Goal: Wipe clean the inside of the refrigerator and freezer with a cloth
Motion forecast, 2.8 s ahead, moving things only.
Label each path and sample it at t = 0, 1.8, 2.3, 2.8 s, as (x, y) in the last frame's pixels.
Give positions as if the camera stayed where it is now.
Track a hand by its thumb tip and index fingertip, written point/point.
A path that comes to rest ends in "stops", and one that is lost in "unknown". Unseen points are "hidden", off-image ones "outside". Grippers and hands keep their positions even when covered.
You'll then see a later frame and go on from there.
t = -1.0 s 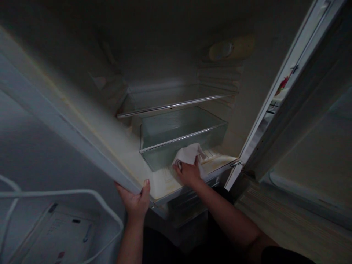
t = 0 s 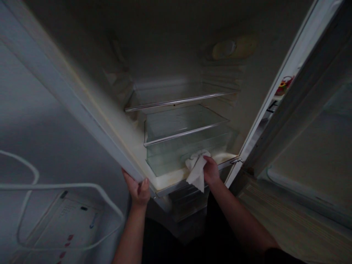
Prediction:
white cloth: (197, 169) (169, 166) (180, 154) (198, 150)
clear plastic crisper drawer: (188, 148) (191, 165) stops
right hand: (205, 159)/(201, 158) (169, 159)/(172, 155) (181, 160)/(175, 149) (197, 156)/(196, 147)

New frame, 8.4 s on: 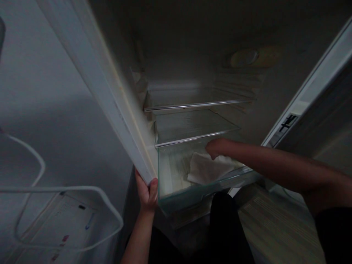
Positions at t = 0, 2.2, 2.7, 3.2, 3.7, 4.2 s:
white cloth: (208, 168) (203, 154) (191, 156) (179, 159) (189, 172) (216, 159)
clear plastic crisper drawer: (198, 170) (195, 141) stops
right hand: (213, 160)/(212, 159) (203, 162)/(199, 151) unknown

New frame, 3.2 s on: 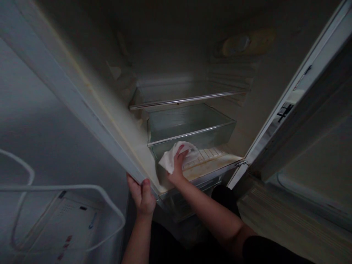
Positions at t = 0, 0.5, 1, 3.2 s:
white cloth: (175, 156) (185, 169) (212, 154) (284, 227)
left hand: (147, 179)/(132, 165) (148, 179)/(131, 166) (151, 179)/(131, 166) (293, 230)/(284, 221)
right hand: (166, 160)/(180, 144) (181, 186)/(183, 166) (205, 163)/(214, 150) (299, 230)/(259, 208)

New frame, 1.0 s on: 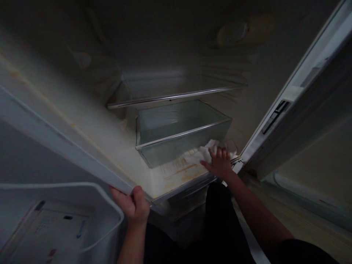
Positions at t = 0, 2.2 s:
white cloth: (208, 153) (282, 229)
left hand: (141, 187)/(117, 174) (293, 234)/(283, 224)
right hand: (201, 163)/(209, 149) (298, 232)/(257, 208)

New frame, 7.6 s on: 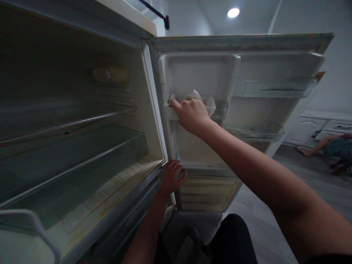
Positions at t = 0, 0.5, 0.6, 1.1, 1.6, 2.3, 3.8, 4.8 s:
white cloth: (191, 106) (203, 109) (200, 107) (200, 108) (211, 26) (201, 94) (295, 12) (266, 87)
refrigerator door with clear shelves: (230, 109) (225, 110) (225, 109) (225, 109) (225, 114) (230, 114) (218, 116) (219, 116)
right hand: (177, 116)/(174, 107) (207, 115)/(203, 108) (200, 115)/(197, 108) (202, 115)/(199, 108) (204, 58)/(193, 35) (200, 103)/(202, 100) (329, 19)/outside (262, 74)/(260, 87)

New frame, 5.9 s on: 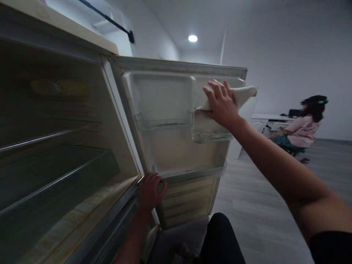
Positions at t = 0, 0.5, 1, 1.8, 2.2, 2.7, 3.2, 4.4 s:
white cloth: (231, 99) (243, 99) (204, 126) (197, 126) (218, 125) (200, 128) (204, 143) (194, 140)
left hand: (165, 181)/(162, 183) (168, 178)/(165, 180) (162, 183)/(160, 185) (157, 188)/(155, 190) (161, 185)/(158, 188) (164, 182)/(162, 184) (163, 183)/(161, 185) (166, 181)/(164, 183)
right hand: (201, 107)/(201, 88) (223, 107)/(227, 88) (202, 125)/(203, 118) (197, 137)/(194, 125) (213, 132)/(217, 121) (198, 134)/(199, 127) (203, 143)/(203, 140) (198, 138)/(194, 129)

